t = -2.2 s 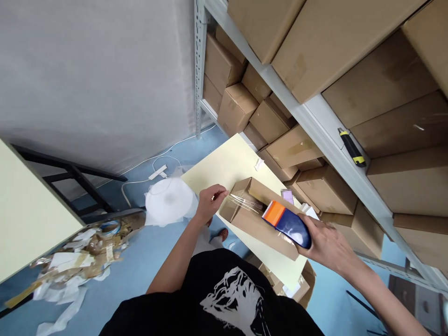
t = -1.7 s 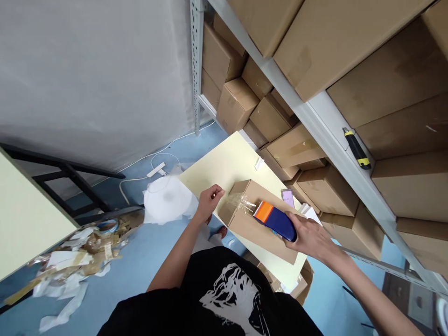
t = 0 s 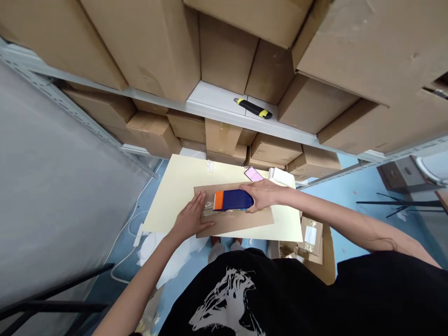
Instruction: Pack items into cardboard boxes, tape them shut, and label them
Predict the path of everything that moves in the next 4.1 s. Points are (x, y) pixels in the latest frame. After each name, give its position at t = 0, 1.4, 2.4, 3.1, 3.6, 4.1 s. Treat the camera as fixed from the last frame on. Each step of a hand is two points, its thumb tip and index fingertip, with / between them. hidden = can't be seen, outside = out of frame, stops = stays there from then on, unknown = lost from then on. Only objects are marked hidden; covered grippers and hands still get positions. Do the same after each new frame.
brown cardboard box: (233, 211) (238, 209) (220, 220) (221, 218) (214, 211) (222, 206)
blue and orange tape dispenser: (233, 200) (277, 199) (190, 190) (209, 187) (239, 225) (258, 253)
left hand: (213, 223)/(205, 194) (205, 220)/(197, 212) (172, 205)/(166, 194) (185, 199)/(183, 192) (185, 196)/(184, 190) (187, 195)/(185, 188)
right hand: (250, 212)/(243, 196) (284, 210)/(279, 198) (165, 191)/(189, 184) (209, 202)/(208, 168) (245, 254)/(241, 207) (267, 277)/(260, 240)

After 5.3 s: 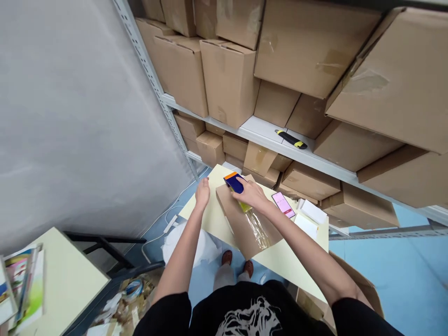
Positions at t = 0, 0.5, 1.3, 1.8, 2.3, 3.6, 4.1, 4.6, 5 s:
brown cardboard box: (251, 222) (246, 221) (252, 210) (254, 210) (256, 212) (254, 210) (257, 210) (244, 211) (238, 202)
blue and orange tape dispenser: (236, 185) (234, 185) (270, 266) (276, 266) (274, 271) (280, 262) (274, 257) (255, 187) (235, 175)
left hand: (211, 180)/(215, 180) (226, 188)/(224, 180) (227, 191)/(227, 181) (227, 191)/(228, 182) (228, 191)/(228, 181) (226, 182)/(225, 187) (228, 187)/(224, 191) (215, 179)/(217, 185) (218, 181)/(219, 173)
right hand: (233, 193)/(238, 177) (232, 198)/(237, 179) (271, 300)/(274, 264) (283, 292)/(279, 264) (278, 294)/(278, 272) (282, 280)/(288, 253) (272, 272)/(281, 249) (250, 188)/(259, 179) (225, 164)/(234, 169)

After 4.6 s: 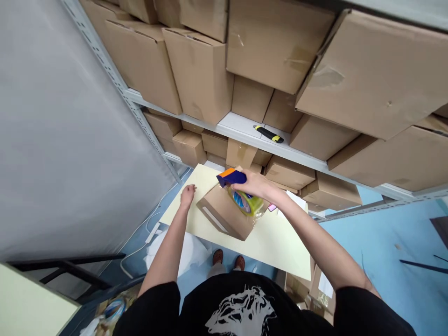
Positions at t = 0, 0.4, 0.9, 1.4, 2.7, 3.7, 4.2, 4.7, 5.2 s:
brown cardboard box: (227, 210) (221, 202) (220, 196) (227, 197) (235, 201) (240, 207) (249, 200) (259, 196) (260, 198)
blue and orange tape dispenser: (237, 185) (212, 176) (226, 192) (255, 207) (256, 188) (327, 221) (289, 234) (302, 231) (314, 243)
left hand: (196, 181)/(200, 186) (199, 183)/(200, 174) (201, 181)/(203, 174) (221, 181)/(231, 174) (243, 183)/(242, 191) (242, 182)/(243, 188) (251, 181)/(252, 186) stops
right hand: (231, 186)/(240, 177) (203, 165)/(214, 169) (230, 188)/(231, 195) (259, 201)/(258, 208) (250, 183)/(251, 182) (310, 203)/(315, 208) (295, 239)/(293, 235) (310, 236)/(302, 233) (310, 232)/(304, 230)

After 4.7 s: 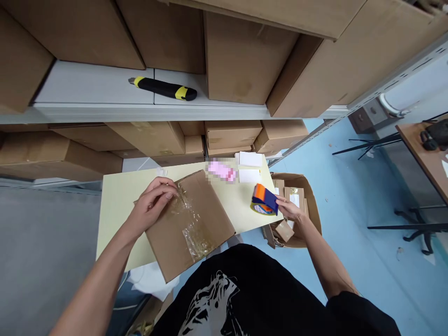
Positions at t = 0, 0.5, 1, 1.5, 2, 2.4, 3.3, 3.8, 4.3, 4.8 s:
brown cardboard box: (188, 224) (188, 226) (186, 232) (189, 237) (186, 238) (184, 242) (186, 228) (192, 227) (192, 229) (194, 241)
blue and orange tape dispenser: (265, 200) (277, 208) (253, 203) (251, 203) (257, 203) stops
left hand: (171, 193)/(177, 197) (169, 193)/(176, 197) (172, 194)/(179, 198) (173, 196)/(181, 199) (173, 196)/(186, 192) (178, 208)/(162, 187) (167, 210)/(175, 188) (173, 214)/(196, 198) (173, 216)/(190, 193) (120, 229)/(150, 210)
right hand: (274, 202)/(266, 199) (272, 200)/(266, 198) (257, 202)/(255, 200) (246, 200)/(246, 191) (185, 194)/(188, 201) (176, 198)/(179, 205) (184, 222)/(188, 228) (198, 239)/(193, 251) (190, 243)/(188, 214) (219, 190)/(209, 182)

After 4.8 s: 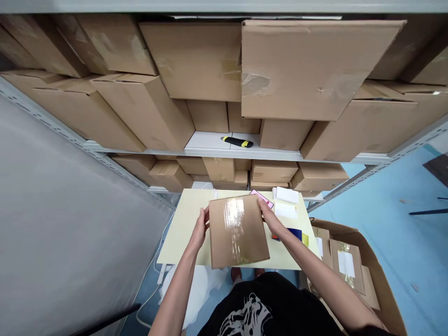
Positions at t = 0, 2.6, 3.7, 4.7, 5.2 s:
white shipping label: (286, 210) (286, 210) (285, 205) (279, 198) (281, 203)
folded strip of white labels: hidden hidden (284, 210) (296, 207) (293, 207)
left hand: (203, 207)/(215, 205) (204, 226)/(204, 221) (279, 202)/(279, 200) (273, 190)/(271, 193) (288, 200)/(289, 200)
right hand: (260, 198)/(253, 195) (257, 210)/(253, 207) (293, 211)/(293, 205) (297, 196)/(294, 200) (291, 197)/(290, 201)

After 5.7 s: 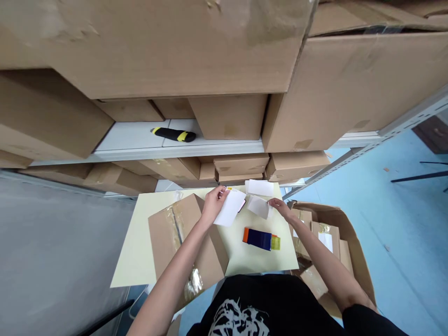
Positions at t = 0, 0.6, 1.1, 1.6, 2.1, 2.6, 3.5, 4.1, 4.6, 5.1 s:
white shipping label: (230, 207) (188, 249) (143, 277) (104, 285) (101, 291) (153, 261) (122, 264) (118, 287) (165, 254) (171, 252)
label backing paper: hidden hidden hidden hidden (120, 265) (120, 240) (138, 226) (122, 236) stops
left hand: (229, 191)/(229, 196) (168, 228)/(178, 227) (130, 255)/(144, 257) (113, 267)/(123, 272) (106, 259)/(113, 258) (105, 243)/(106, 245) (139, 231)/(140, 225) (135, 265)/(143, 265) (160, 253)/(165, 258) (165, 253)/(169, 258)
right hand: (269, 199)/(269, 203) (196, 224)/(201, 222) (162, 246)/(172, 241) (142, 260)/(138, 242) (148, 284)/(136, 293) (182, 232)/(187, 230) (147, 237)/(153, 237) (130, 249)/(125, 244) (182, 240)/(191, 247) (187, 239)/(190, 246)

